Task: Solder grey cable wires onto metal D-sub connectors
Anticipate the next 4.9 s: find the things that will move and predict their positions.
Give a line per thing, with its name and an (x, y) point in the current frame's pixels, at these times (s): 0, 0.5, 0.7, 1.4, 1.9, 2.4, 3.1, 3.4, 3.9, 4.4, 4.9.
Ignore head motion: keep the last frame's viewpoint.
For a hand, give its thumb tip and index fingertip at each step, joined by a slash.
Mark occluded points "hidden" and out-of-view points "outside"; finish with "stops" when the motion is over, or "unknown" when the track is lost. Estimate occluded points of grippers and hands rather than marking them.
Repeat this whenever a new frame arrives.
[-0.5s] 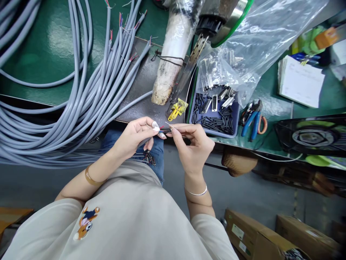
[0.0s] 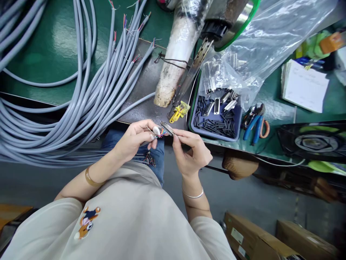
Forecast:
grey cable with coloured wire ends: (155, 133) (151, 135) (154, 135) (154, 127) (155, 122) (155, 121) (158, 120) (159, 117) (156, 126) (153, 144) (150, 136)
metal D-sub connector: (167, 129) (163, 134) (166, 132) (165, 125) (167, 119) (167, 120) (168, 118) (169, 116) (167, 124) (166, 150) (167, 134)
thin silver solder wire: (193, 88) (189, 102) (190, 101) (188, 98) (190, 93) (191, 92) (190, 88) (191, 86) (189, 93) (222, 127) hidden
left hand: (158, 138)/(157, 135) (154, 142)/(152, 141) (162, 146)/(154, 140) (164, 131)/(155, 130) (164, 124)/(158, 124) (165, 124)/(158, 125) (158, 123)/(161, 127) (159, 121)/(162, 124) (161, 130)/(161, 124) (160, 148)/(157, 147) (155, 141)/(151, 133)
right hand: (173, 136)/(175, 139) (168, 144)/(169, 148) (170, 141)/(173, 143) (169, 135)/(170, 138) (171, 129)/(173, 134) (169, 129)/(170, 135) (171, 127)/(171, 131) (170, 125)/(171, 129) (171, 132)/(173, 137) (236, 167)/(213, 155) (203, 117)/(205, 119)

